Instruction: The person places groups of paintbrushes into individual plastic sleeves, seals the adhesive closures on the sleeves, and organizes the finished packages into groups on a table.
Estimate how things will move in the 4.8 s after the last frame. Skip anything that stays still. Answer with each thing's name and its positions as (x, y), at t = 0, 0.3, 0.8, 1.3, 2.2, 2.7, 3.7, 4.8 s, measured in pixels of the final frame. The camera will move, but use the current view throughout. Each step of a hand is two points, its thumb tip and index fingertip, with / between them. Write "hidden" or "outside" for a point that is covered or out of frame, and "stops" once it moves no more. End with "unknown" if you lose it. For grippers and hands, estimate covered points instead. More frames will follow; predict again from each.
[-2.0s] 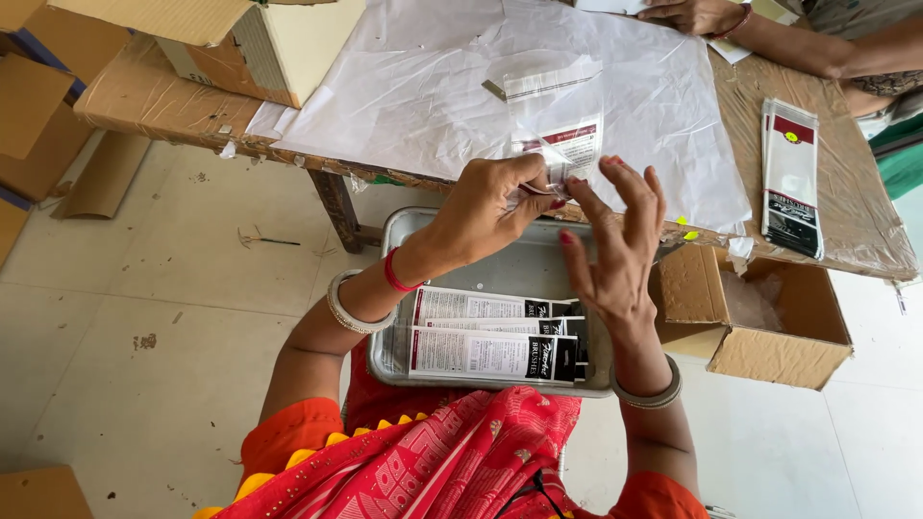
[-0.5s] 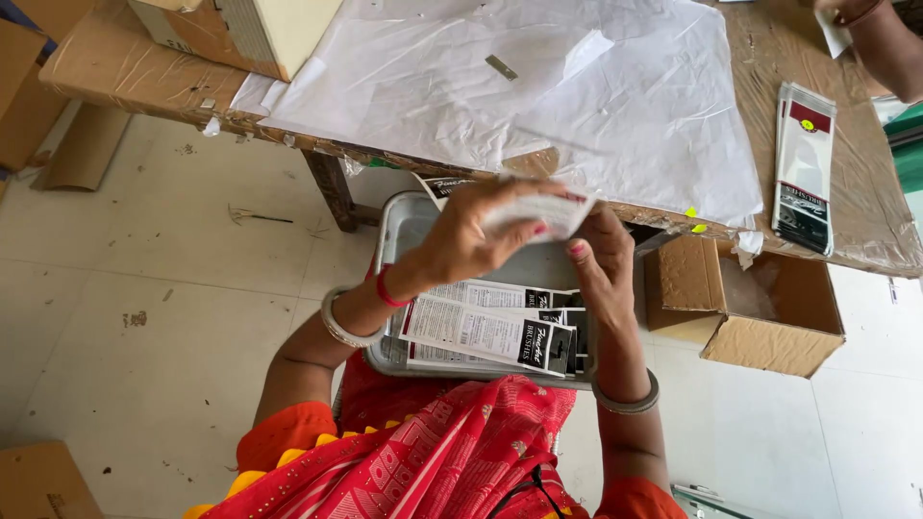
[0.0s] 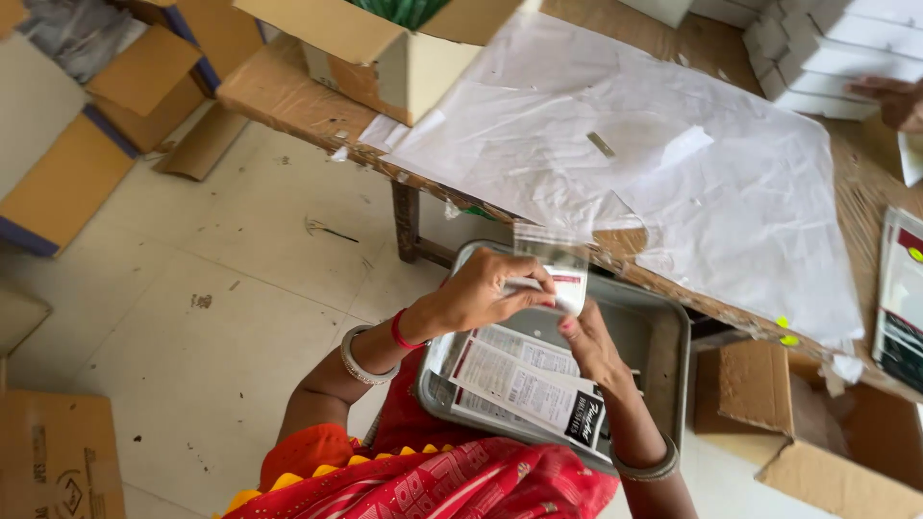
printed plastic brush sleeve: (548, 285) (509, 193) (505, 180) (498, 200) (526, 187) (569, 196) (596, 199) (596, 199)
small bunch of green paintbrushes: hidden hidden hidden outside (670, 188) (658, 175) (629, 160) (627, 163)
left hand: (546, 303)/(549, 290) (500, 132)/(511, 117) (501, 130)/(501, 126) (502, 133)/(500, 122) (525, 139)/(534, 128) (586, 163)/(592, 143) (658, 145)/(660, 140) (590, 92)/(590, 93)
right hand: (554, 309)/(541, 297) (574, 252)/(559, 243) outside outside (622, 215)/(617, 209) (607, 215)/(604, 202) (576, 204)/(575, 188) (580, 207)/(578, 184)

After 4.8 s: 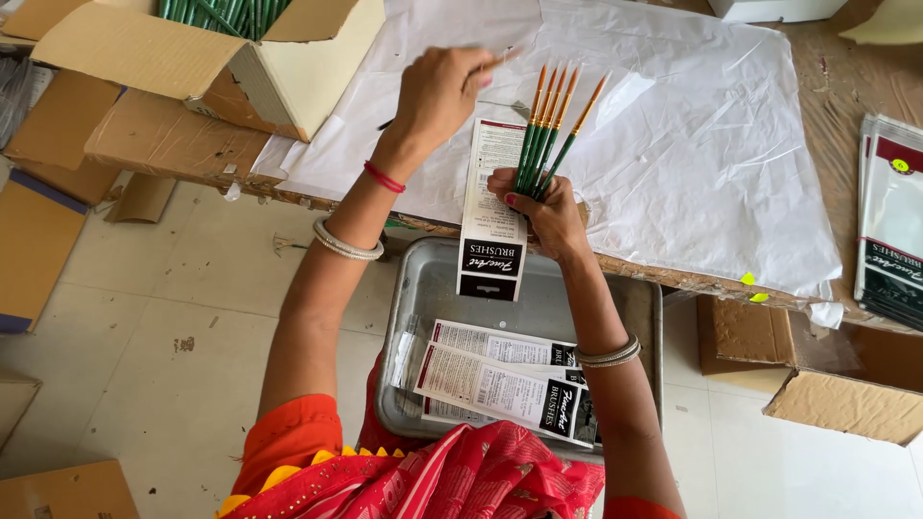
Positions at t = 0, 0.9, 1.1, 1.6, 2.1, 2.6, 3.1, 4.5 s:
printed plastic brush sleeve: (493, 209) (493, 209) (493, 209) (493, 209) (496, 189) (530, 279) (514, 322) (531, 284)
small bunch of green paintbrushes: (545, 140) (535, 132) (533, 136) (508, 160) (716, 168) (592, 272) (580, 313) (567, 293)
single green paintbrush: (450, 89) outside stops
left hand: (488, 70)/(490, 70) (566, 122)/(586, 118) (562, 129)/(576, 133) (514, 94)/(508, 130) (502, 164)/(467, 126) (515, 265)/(512, 218) (508, 338)/(523, 302) (542, 323)/(533, 304)
right hand: (507, 197)/(499, 174) (502, 194)/(497, 179) (501, 193)/(495, 181) (482, 206)/(502, 189) (701, 138)/(688, 182) (545, 269)/(553, 249) (543, 299)/(541, 311) (632, 215)/(597, 233)

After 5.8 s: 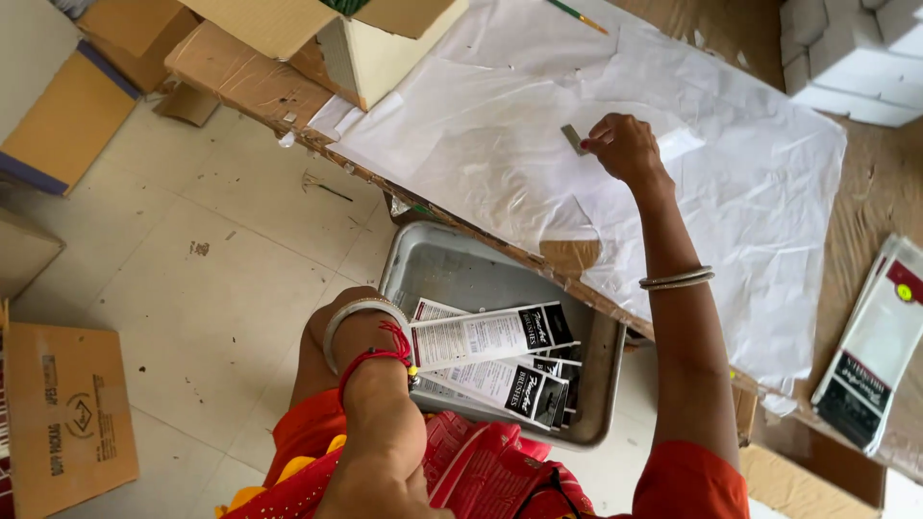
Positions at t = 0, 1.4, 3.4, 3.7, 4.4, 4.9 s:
thick bundle of green paintbrushes: hidden outside (693, 143) (643, 163) (715, 130) (677, 146)
small metal razor blade: (574, 138) (636, 82) stops
left hand: (430, 496)/(402, 513) (404, 38)/outside (639, 145)/(618, 99) (634, 219)/(627, 106) (540, 97)/(562, 117) (541, 102)/(565, 127)
right hand: (587, 142)/(593, 137) (487, 404)/(481, 399) (680, 80)/(697, 86) (622, 132)/(639, 102) (666, 111)/(697, 85) (665, 123)/(680, 109)

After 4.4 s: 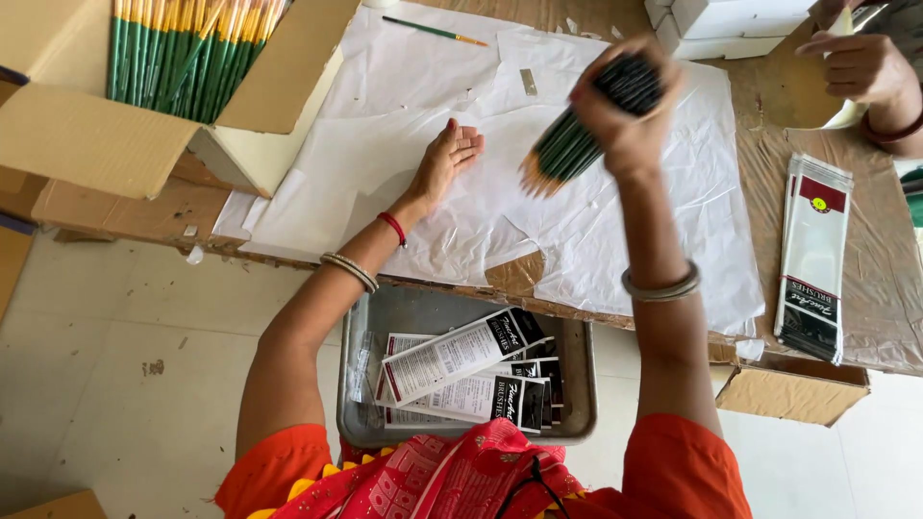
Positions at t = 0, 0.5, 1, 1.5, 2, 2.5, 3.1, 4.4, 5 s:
thick bundle of green paintbrushes: (584, 130) (560, 163) (512, 148) (533, 178) (536, 175) (557, 173) stops
thick bundle of green paintbrushes: hidden hidden hidden hidden hidden (173, 44) (209, 3) (462, 178) (452, 168)
left hand: (449, 121)/(476, 133) (450, 126)/(481, 142) (426, 124)/(471, 131) (477, 166)/(501, 157) (500, 167)/(501, 148) (234, 74)/(197, 42) (240, 42)/(205, 12) (379, 180)/(386, 218) (390, 186)/(395, 217)
right hand: (553, 114)/(572, 86) (558, 124)/(567, 108) (478, 192)/(482, 189) (533, 254)/(502, 211) (567, 202)/(579, 155) (532, 379)/(528, 365) (474, 416)/(466, 410) (438, 141)/(453, 137) (438, 136)/(447, 140)

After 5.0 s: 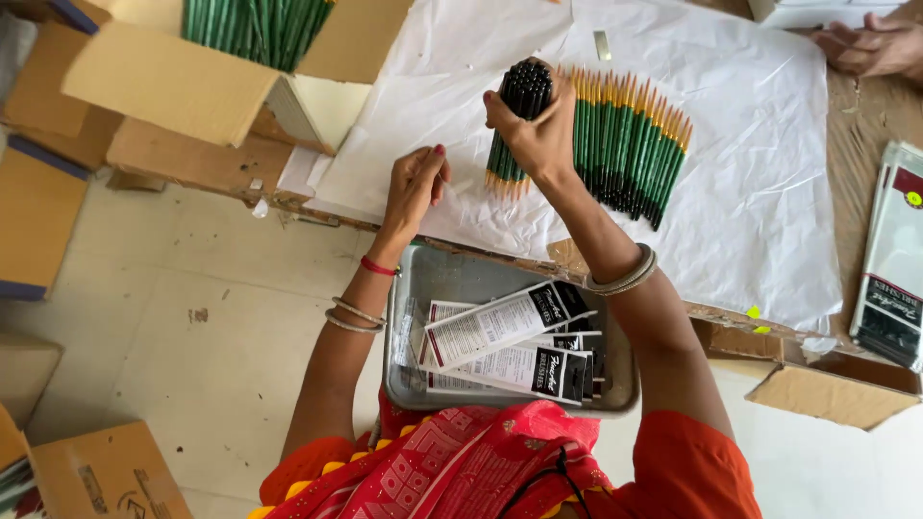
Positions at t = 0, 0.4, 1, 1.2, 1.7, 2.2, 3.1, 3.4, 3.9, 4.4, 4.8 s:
thick bundle of green paintbrushes: (516, 130) (518, 115) (541, 118) (525, 112) (568, 88) stops
small bunch of green paintbrushes: hidden hidden hidden hidden (659, 148) (799, 156) (666, 159) stops
left hand: (439, 148)/(443, 182) (442, 115)/(456, 141) (488, 53)/(506, 74) (484, 50)/(504, 65) (500, 46)/(501, 47) (526, 13)/(535, 12) (696, 145)/(704, 136) (694, 140)/(700, 139) (698, 144)/(705, 146) (696, 144)/(686, 148) (700, 139)/(704, 142)
right hand: (497, 91)/(506, 96) (485, 94)/(500, 97) (532, 182)/(508, 145) (555, 214)/(539, 120) (650, 143)/(677, 162) (730, 149)/(742, 130) (613, 201)/(613, 181) (613, 202)/(615, 180) (613, 205)/(613, 188) (615, 200)/(615, 181) (614, 198)/(615, 181)

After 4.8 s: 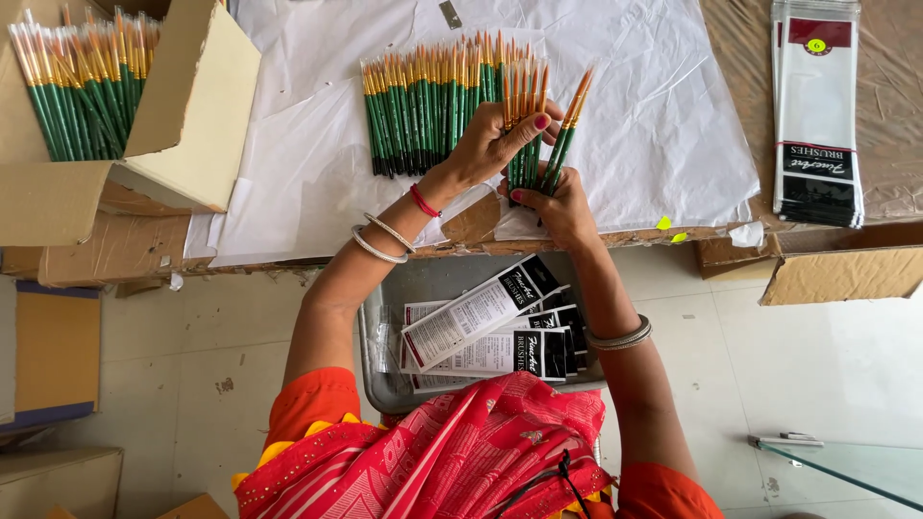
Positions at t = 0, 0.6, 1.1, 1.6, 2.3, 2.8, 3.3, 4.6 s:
small bunch of green paintbrushes: (537, 140) (543, 141) (541, 145) (545, 146) (544, 148) (539, 143) (541, 146) (556, 145)
left hand: (543, 122)/(560, 117) (533, 139)/(536, 118) (530, 103)/(516, 99) (561, 134)/(568, 125) (566, 143)/(565, 142) (558, 128)/(568, 105) (561, 128)/(554, 124) (365, 49)/(365, 55)

